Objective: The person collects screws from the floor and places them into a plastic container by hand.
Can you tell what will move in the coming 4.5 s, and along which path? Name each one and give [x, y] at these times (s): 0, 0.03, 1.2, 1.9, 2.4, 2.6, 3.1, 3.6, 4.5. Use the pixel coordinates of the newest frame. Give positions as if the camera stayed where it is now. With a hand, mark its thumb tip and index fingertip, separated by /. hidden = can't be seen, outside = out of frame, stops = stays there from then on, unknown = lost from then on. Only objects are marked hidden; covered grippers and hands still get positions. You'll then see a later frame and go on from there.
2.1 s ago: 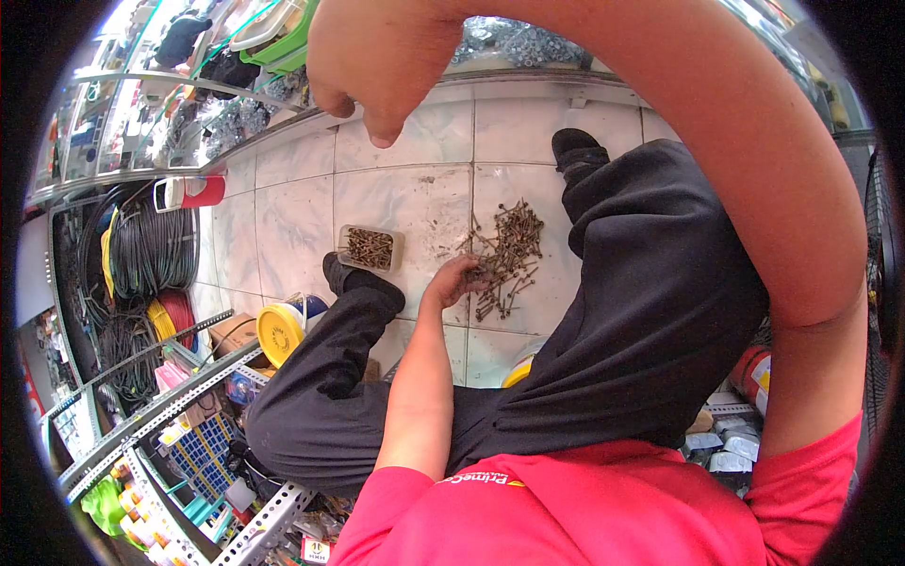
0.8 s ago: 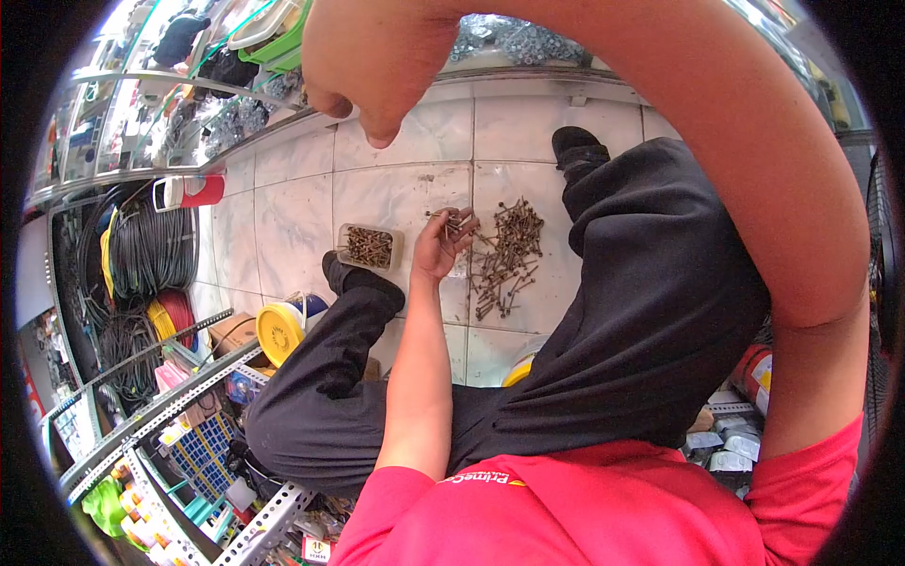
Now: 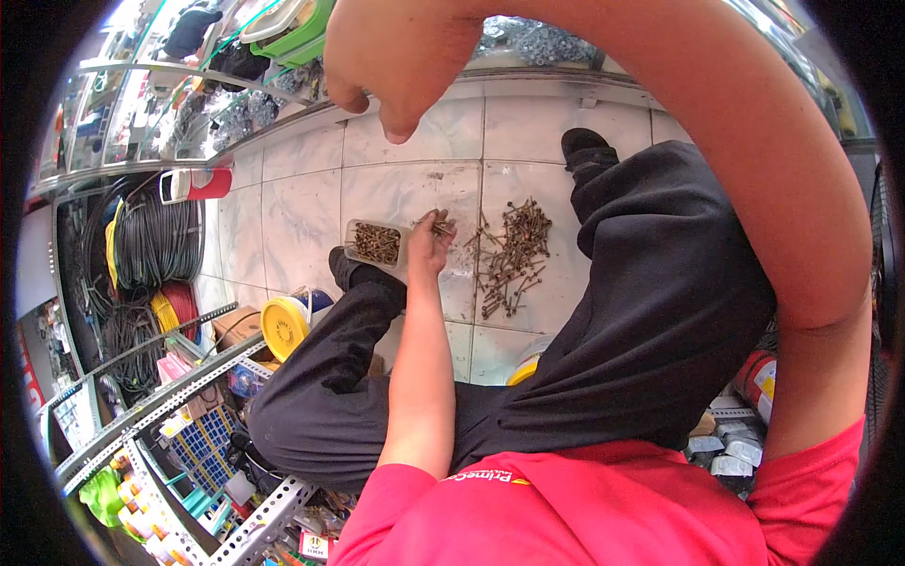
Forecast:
handful of rusty screws: [441, 226] [441, 226] [445, 225] [452, 222] [438, 223] [385, 232] hidden hidden hidden
left hand: [431, 213]/[435, 210] [431, 213]/[435, 209] [437, 213]/[445, 210] [445, 216]/[457, 204] [427, 210]/[438, 211] [378, 220]/[386, 223] [352, 231]/[344, 234] [472, 240]/[465, 236] [485, 230]/[474, 227]

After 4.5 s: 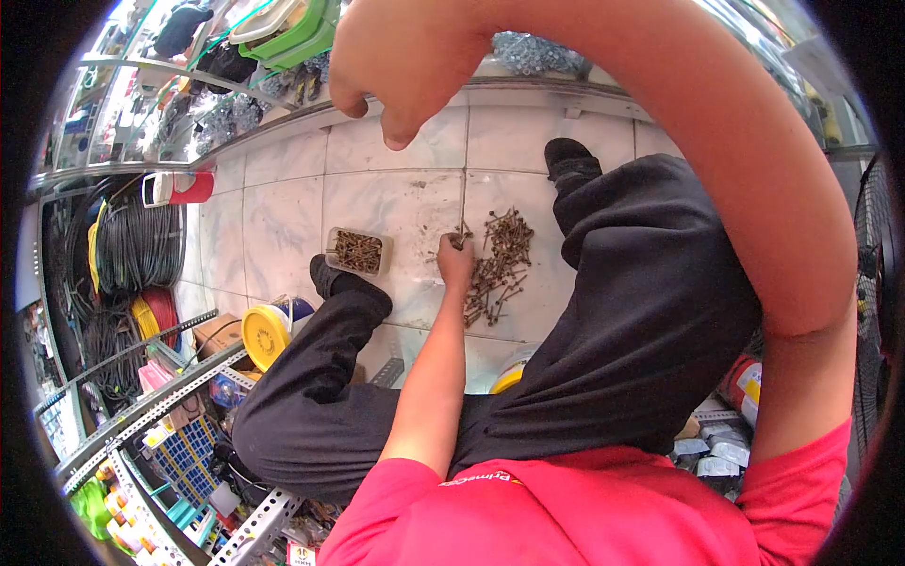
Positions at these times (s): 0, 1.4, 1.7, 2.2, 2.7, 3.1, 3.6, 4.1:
left hand: [467, 239]/[456, 236] [463, 227]/[452, 231] [453, 231]/[451, 236] [462, 228]/[453, 232] [350, 232]/[350, 237] [342, 242]/[338, 248] [334, 241]/[331, 249] [473, 291]/[454, 282]
right hand: [409, 129]/[407, 87] [428, 106]/[418, 78] [403, 122]/[395, 83] [408, 132]/[385, 87] [293, 342]/[262, 316] outside/[252, 556] [334, 93]/[300, 36] [410, 139]/[383, 101]

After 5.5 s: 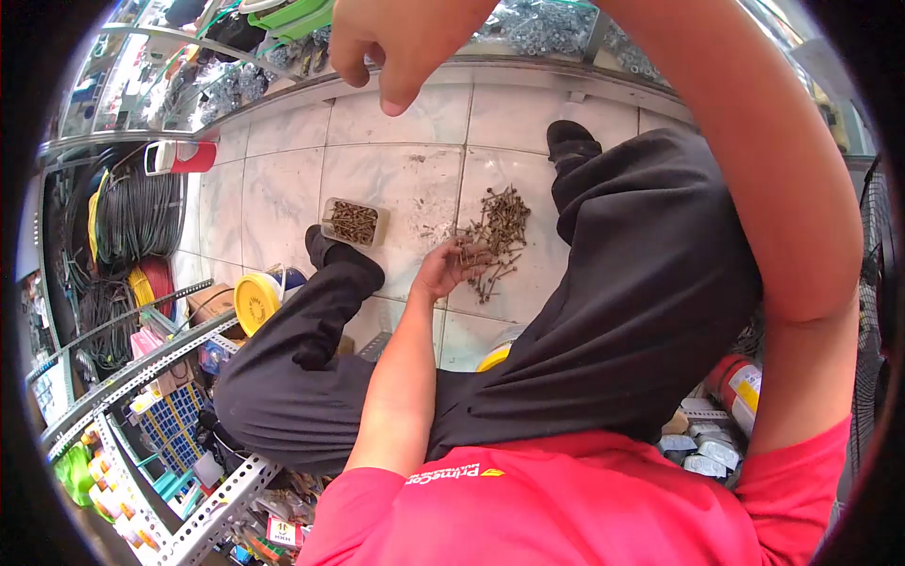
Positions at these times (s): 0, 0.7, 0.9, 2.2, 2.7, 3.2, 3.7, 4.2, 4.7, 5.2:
handful of rusty screws: [468, 256] [446, 257] [455, 257] hidden [460, 243] [452, 240] [462, 238] [459, 249] [461, 230] [440, 213]
left hand: [460, 247]/[471, 237] [458, 257]/[448, 261] [464, 261]/[454, 262] [473, 279]/[458, 279] [466, 255]/[462, 246] [458, 246]/[452, 241] [468, 246]/[459, 237] [462, 248]/[466, 239] [456, 217]/[471, 213] [415, 198]/[446, 196]
right hand: [412, 101]/[403, 62] [404, 107]/[393, 59] [400, 106]/[391, 56] [419, 97]/[396, 51] [426, 97]/[412, 51] [420, 105]/[402, 54] [431, 92]/[431, 44] [423, 100]/[401, 63] [413, 112]/[399, 61] [408, 110]/[398, 63]

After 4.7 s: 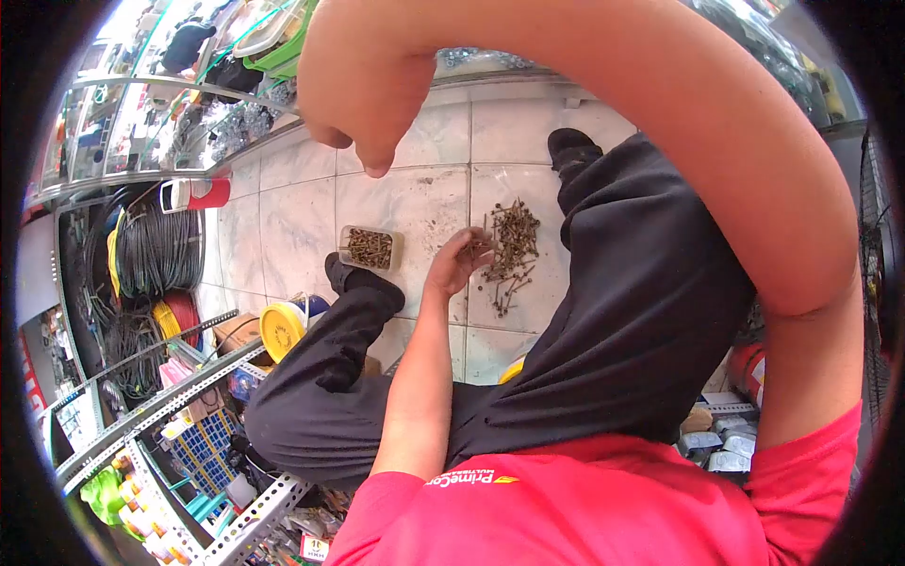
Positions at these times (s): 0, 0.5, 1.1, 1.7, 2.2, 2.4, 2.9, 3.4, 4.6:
handful of rusty screws: [472, 248] [450, 233] [370, 243] hidden hidden hidden hidden hidden hidden
handful of rusty screws: hidden hidden hidden hidden hidden [493, 277] [490, 284] [492, 285] [483, 251]
left hand: [466, 236]/[480, 230] [424, 221]/[454, 216] [380, 244]/[368, 239] [495, 282]/[484, 262] [502, 282]/[494, 273] [499, 286]/[498, 281] [494, 276]/[505, 272] [497, 289]/[501, 285] [480, 252]/[489, 243]

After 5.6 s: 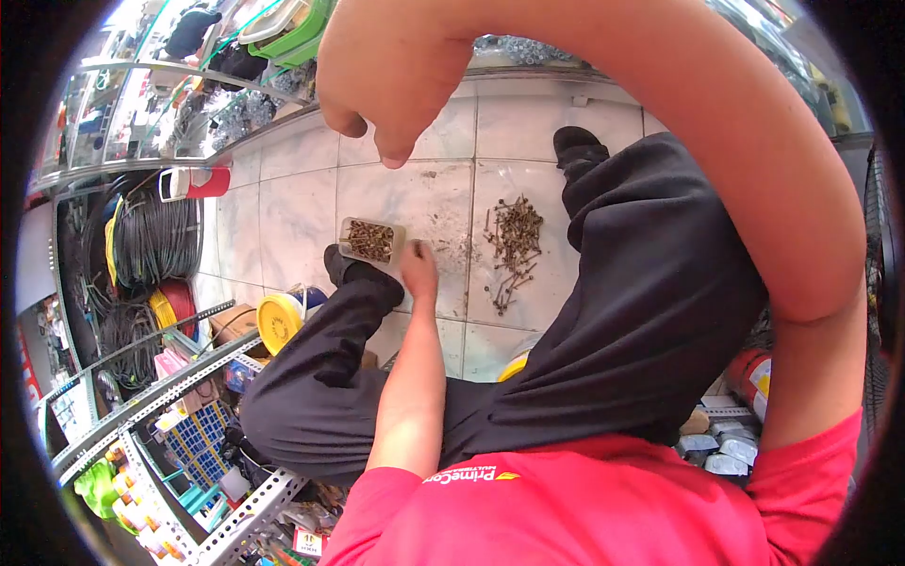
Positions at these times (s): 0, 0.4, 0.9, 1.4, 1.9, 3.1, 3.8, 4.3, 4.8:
handful of rusty screws: [502, 299] [499, 292] [496, 286] [481, 289] [495, 283] [475, 243] [368, 237] hidden hidden
left hand: [426, 242]/[422, 246] [510, 306]/[490, 296] [495, 295]/[489, 291] [488, 276]/[490, 282] [504, 294]/[492, 292] [472, 236]/[480, 229] [379, 226]/[375, 228] [422, 224]/[416, 223] [511, 238]/[491, 240]
right hand: [405, 146]/[398, 95] [409, 145]/[403, 95] [408, 148]/[404, 96] [409, 148]/[401, 95] [409, 146]/[395, 99] [405, 148]/[401, 96] [410, 147]/[412, 97] [406, 147]/[405, 100] [414, 144]/[416, 96]

